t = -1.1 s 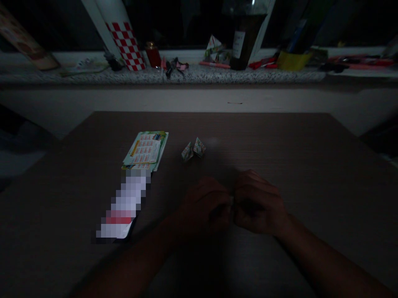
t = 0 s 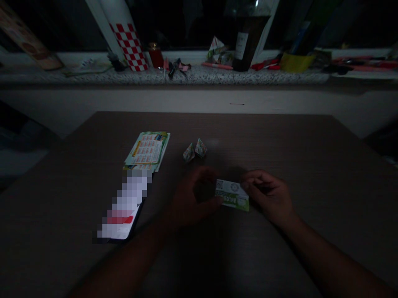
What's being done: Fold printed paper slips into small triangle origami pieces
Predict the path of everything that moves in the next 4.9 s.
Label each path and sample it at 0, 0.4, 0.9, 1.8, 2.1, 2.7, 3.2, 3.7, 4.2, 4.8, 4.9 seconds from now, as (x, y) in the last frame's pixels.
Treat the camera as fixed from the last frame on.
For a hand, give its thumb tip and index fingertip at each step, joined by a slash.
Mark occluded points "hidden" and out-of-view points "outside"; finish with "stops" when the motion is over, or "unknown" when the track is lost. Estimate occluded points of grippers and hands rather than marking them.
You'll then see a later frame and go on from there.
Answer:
left hand: (220, 198)/(217, 177) (227, 213)/(226, 185) (219, 194)/(218, 169) (214, 204)/(227, 203) (213, 206)/(228, 203) (213, 208)/(229, 205) (213, 210)/(224, 209) (219, 201)/(220, 202) (218, 195)/(216, 197) stops
right hand: (243, 184)/(242, 182) (248, 181)/(240, 177) (240, 187)/(239, 168) (237, 190)/(230, 185) (235, 197)/(224, 192) (235, 206)/(223, 191) (235, 205)/(224, 190) (234, 208)/(224, 190) (235, 208)/(224, 190) (231, 203)/(223, 190) (231, 204)/(223, 190)

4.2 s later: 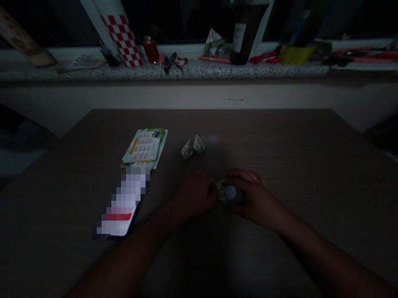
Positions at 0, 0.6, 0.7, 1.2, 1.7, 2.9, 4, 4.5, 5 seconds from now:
green and white printed paper slip: (228, 192) (227, 191) (227, 191) (227, 192) (226, 189) (225, 190) (228, 193) (224, 183) (228, 190)
left hand: (217, 191)/(214, 193) (217, 190)/(214, 193) (217, 190)/(214, 193) (218, 191)/(214, 193) (221, 195)/(214, 192) (216, 195)/(210, 196) (225, 205)/(225, 190) (219, 191)/(219, 190) (225, 196)/(223, 197)
right hand: (233, 203)/(222, 186) (230, 198)/(221, 186) (230, 199)/(221, 186) (231, 199)/(221, 188) (229, 201)/(220, 191) (230, 201)/(221, 190) (237, 204)/(219, 191) (234, 194)/(225, 191) (238, 198)/(234, 197)

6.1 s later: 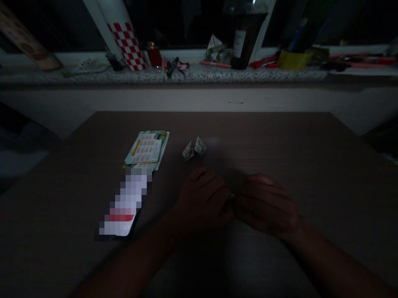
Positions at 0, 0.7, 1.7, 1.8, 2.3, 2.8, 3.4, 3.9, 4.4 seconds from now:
green and white printed paper slip: hidden (235, 189) (221, 192) (221, 191) (234, 192) (227, 188) (225, 185) (224, 195) (227, 190)
left hand: (230, 198)/(225, 201) (203, 180)/(201, 182) (225, 190)/(222, 184) (225, 190)/(221, 185) (225, 194)/(229, 191) (218, 187)/(221, 185) (215, 183)/(216, 182) (218, 191)/(218, 173) (218, 209)/(227, 182)

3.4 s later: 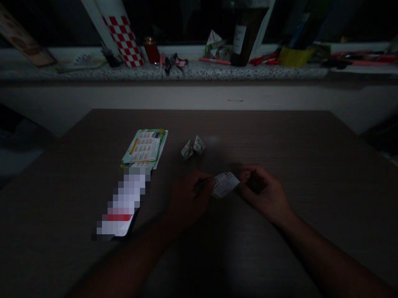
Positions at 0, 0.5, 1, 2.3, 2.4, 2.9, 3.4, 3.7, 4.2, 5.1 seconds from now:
green and white printed paper slip: (225, 185) (224, 195) (226, 189) (229, 177) (229, 178) (228, 185) (229, 186) (229, 187) (230, 187) (229, 184)
left hand: (215, 183)/(215, 182) (218, 190)/(218, 173) (218, 209)/(227, 181) (223, 189)/(228, 184) (223, 188)/(226, 188) (224, 185)/(217, 168) (224, 186)/(220, 174) (224, 186)/(220, 174) (224, 186)/(220, 174) (225, 190)/(221, 176)
right hand: (239, 185)/(238, 173) (234, 189)/(229, 187) (236, 182)/(231, 180) (238, 185)/(237, 187) (238, 185)/(238, 188) (236, 189)/(239, 194) (236, 191)/(241, 197) (235, 191)/(241, 198) (236, 191)/(241, 197) (229, 195)/(240, 210)

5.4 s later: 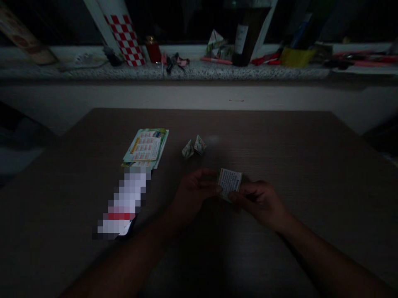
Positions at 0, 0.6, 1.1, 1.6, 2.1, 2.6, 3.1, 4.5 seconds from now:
green and white printed paper slip: (229, 184) (230, 186) (233, 192) (231, 194) (227, 189) stops
left hand: (224, 188)/(218, 176) (225, 191)/(221, 177) (226, 197)/(223, 177) (226, 198)/(224, 178) (222, 194)/(222, 181) (216, 191)/(223, 191) (219, 196)/(222, 196) (219, 193)/(218, 193)
right hand: (230, 196)/(239, 211) (235, 193)/(244, 213) (241, 189)/(247, 213) (246, 186)/(249, 212) (237, 190)/(238, 199) (234, 191)/(235, 198) (236, 190)/(241, 199) (233, 198)/(225, 190)

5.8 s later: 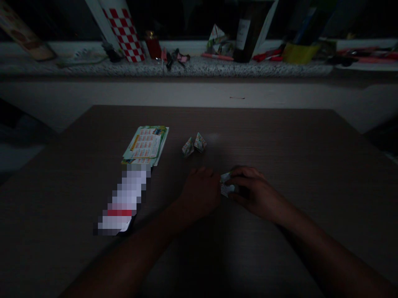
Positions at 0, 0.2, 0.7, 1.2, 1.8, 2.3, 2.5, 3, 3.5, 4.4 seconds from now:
left hand: (220, 184)/(217, 184) (220, 184)/(217, 185) (224, 187)/(216, 184) (219, 186)/(213, 186) (224, 190)/(214, 185) (220, 190)/(211, 187) (212, 188)/(208, 187) (212, 184)/(212, 186) (212, 183)/(209, 184) (227, 196)/(211, 183)

